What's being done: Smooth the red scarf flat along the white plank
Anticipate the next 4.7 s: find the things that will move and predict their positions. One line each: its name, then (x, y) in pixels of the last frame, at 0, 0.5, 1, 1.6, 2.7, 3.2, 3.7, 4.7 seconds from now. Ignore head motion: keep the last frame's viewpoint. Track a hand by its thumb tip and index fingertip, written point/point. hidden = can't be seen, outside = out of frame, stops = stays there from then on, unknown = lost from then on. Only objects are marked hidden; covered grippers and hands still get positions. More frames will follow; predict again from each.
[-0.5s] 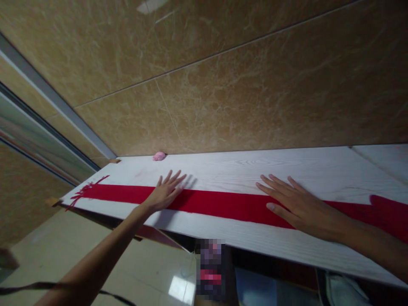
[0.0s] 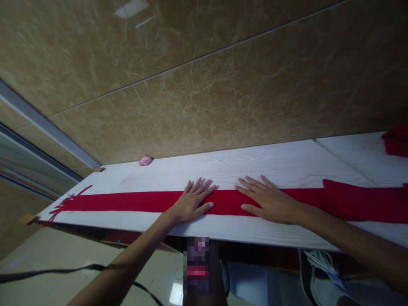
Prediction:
long red fringed scarf: (201, 202) (190, 203) (204, 202) (205, 202) (197, 200) (190, 198) (196, 199) (210, 198)
left hand: (214, 204)/(217, 187) (233, 202)/(233, 182) (251, 203)/(247, 187) (244, 183)/(237, 187) (182, 181)/(173, 191) unknown
right hand: (240, 207)/(233, 188) (244, 211)/(238, 187) (269, 212)/(260, 190) (271, 211)/(263, 189) (279, 204)/(273, 186) (282, 202)/(278, 185) (336, 172)/(326, 160) outside

